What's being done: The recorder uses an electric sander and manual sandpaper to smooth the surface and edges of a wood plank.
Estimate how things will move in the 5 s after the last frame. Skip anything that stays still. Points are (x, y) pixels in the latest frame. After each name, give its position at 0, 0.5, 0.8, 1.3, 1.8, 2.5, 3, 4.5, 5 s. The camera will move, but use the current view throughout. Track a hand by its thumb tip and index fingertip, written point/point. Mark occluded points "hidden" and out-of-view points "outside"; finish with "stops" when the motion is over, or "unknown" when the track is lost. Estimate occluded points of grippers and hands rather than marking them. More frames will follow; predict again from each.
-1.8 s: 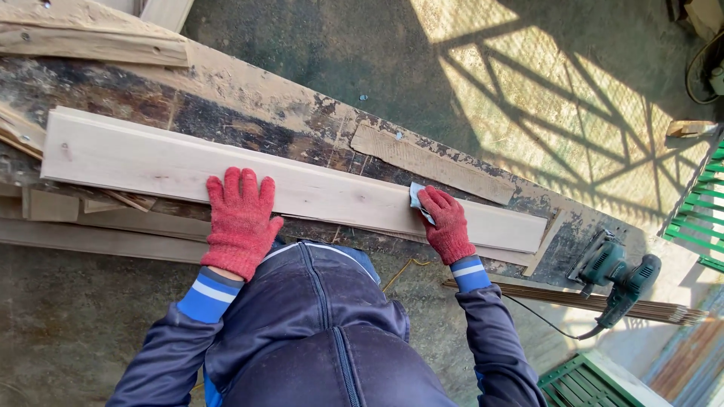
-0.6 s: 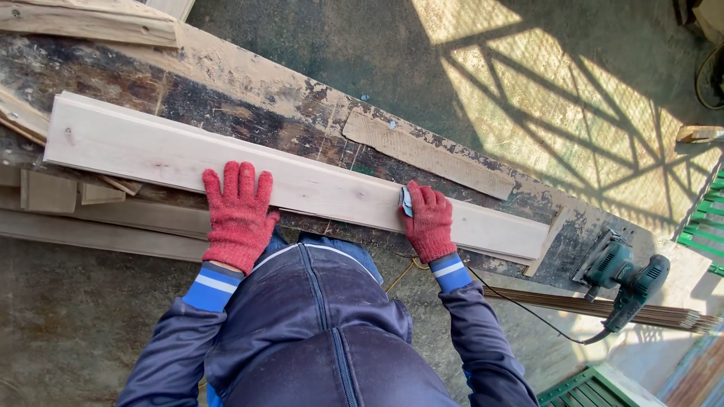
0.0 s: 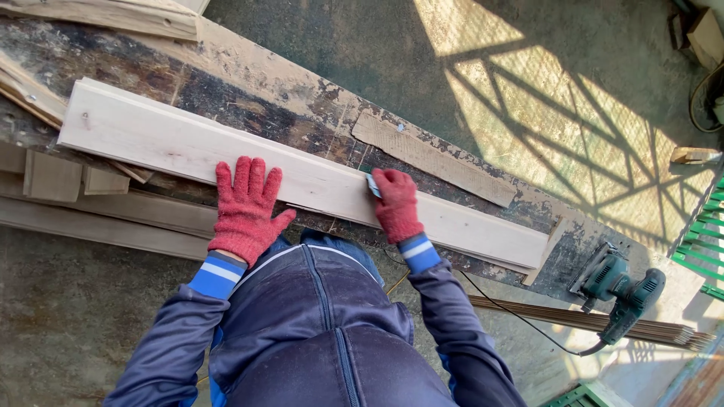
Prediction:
folded blue-grey sandpaper: (373, 185) (336, 170) (209, 120) (203, 115) (321, 168) (358, 190) (407, 201) (453, 215) (463, 221)
left hand: (295, 217)/(275, 173) (291, 211)/(275, 170) (286, 215)/(275, 181) (275, 210)/(268, 173) (277, 215)/(265, 169) (276, 219)/(252, 172) (281, 217)/(251, 171) (397, 183)/(379, 151) (395, 187)/(379, 153)
right hand: (374, 190)/(373, 173) (344, 174)/(337, 167) (221, 123)/(216, 123) (216, 120)/(205, 110) (325, 167)/(319, 165) (366, 188)/(360, 183) (412, 204)/(409, 196) (460, 217)/(456, 205) (466, 225)/(466, 212)

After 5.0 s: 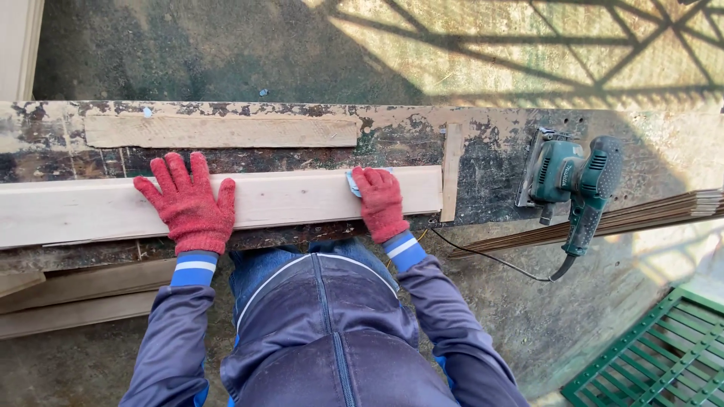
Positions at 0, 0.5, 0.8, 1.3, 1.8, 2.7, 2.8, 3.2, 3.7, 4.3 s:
folded blue-grey sandpaper: (355, 181) (459, 193) (444, 184) (437, 176) (436, 182) (446, 193) (446, 191) (443, 187) (441, 167) (440, 154)
left hand: (231, 182)/(195, 156) (249, 184)/(221, 154) (349, 216)/(339, 173) (352, 226)/(341, 175) stops
right hand: (363, 184)/(353, 170) (462, 190)/(468, 184) (441, 188)/(449, 190) (435, 180)/(440, 179) (433, 186)/(437, 187) (442, 195)/(451, 200) (440, 194)/(450, 201) (438, 191)/(445, 198) (437, 172)/(442, 175) (434, 160)/(441, 161)

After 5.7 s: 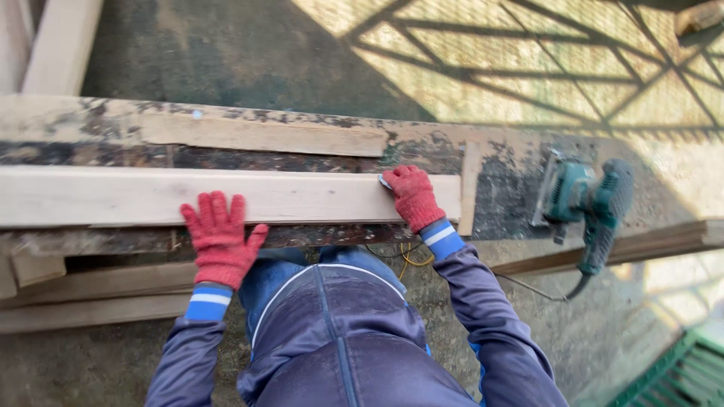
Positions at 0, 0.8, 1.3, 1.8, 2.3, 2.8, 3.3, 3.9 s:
folded blue-grey sandpaper: (386, 181) (234, 181) (33, 150) outside (99, 147) (1, 138) (404, 150) (533, 191)
left hand: (269, 228)/(241, 197) (179, 245)/(158, 209) (166, 226)/(151, 189) (173, 216)/(154, 186) (162, 212)/(149, 180) (134, 194)/(134, 180) (143, 228)/(139, 217) (167, 217)/(164, 227)
right hand: (396, 185)/(384, 182) (262, 179)/(257, 176) (84, 147)/(89, 144) (11, 146)/(19, 142) (141, 145)/(146, 142) (56, 130)/(65, 109) (414, 138)/(434, 125) (419, 204)/(441, 145)

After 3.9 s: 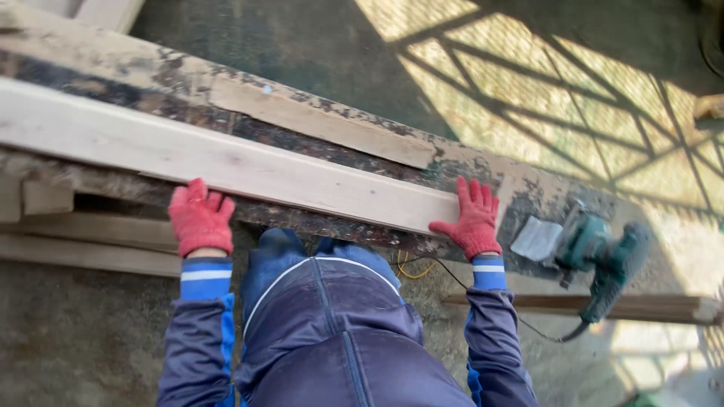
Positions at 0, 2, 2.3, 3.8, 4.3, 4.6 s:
pale wood plank with knots: (243, 167) (212, 242) (166, 264) (17, 235) (36, 233) outside
left hand: (198, 182)/(194, 191) (124, 275)/(135, 271) (109, 274)/(123, 271) (8, 377)/(20, 376) (29, 395)/(35, 394) (18, 384)/(24, 382)

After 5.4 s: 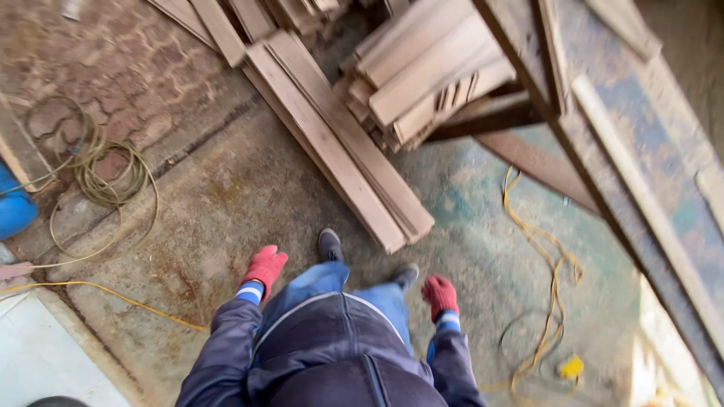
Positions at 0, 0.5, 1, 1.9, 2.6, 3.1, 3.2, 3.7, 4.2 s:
left hand: (282, 264)/(279, 252) (355, 250)/(345, 238) (341, 243)/(330, 230) (330, 242)/(319, 230) (358, 248)/(344, 232) (559, 305)/(571, 276) (589, 315)/(610, 287) (650, 357)/(659, 324) (611, 370)/(610, 338)
right hand: (429, 277)/(427, 278) (483, 315)/(480, 316) (458, 346)/(454, 344) outside outside unknown

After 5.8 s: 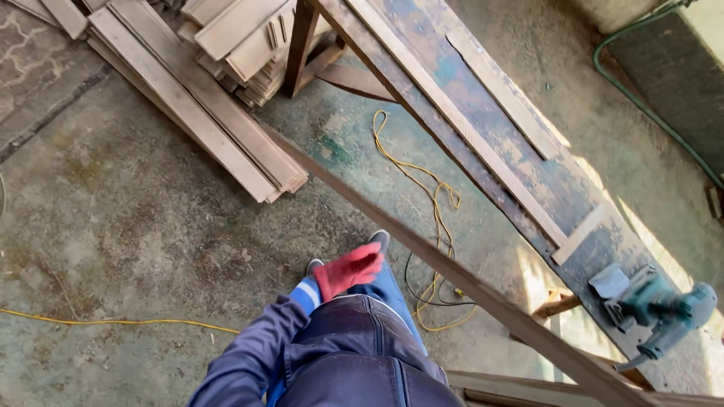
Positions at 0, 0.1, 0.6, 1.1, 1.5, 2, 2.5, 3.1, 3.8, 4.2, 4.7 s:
pinkish grooved wood plank: hidden hidden (455, 186) (434, 173) (420, 182) (423, 208) (419, 227) (430, 143) stops
teal electric sander: (664, 313) (664, 313) (664, 313) (664, 313) (664, 313) (664, 313) outside outside (635, 205) (489, 86) (465, 60)
left hand: (375, 251)/(378, 245) (376, 223)/(405, 210) (435, 178)/(432, 180) (412, 154)/(407, 164) (426, 165)/(417, 133) (438, 186)/(428, 149) (451, 233)/(444, 200) (499, 277)/(493, 246) (483, 263)/(478, 252) (525, 211)/(522, 221) (518, 192)/(519, 202)

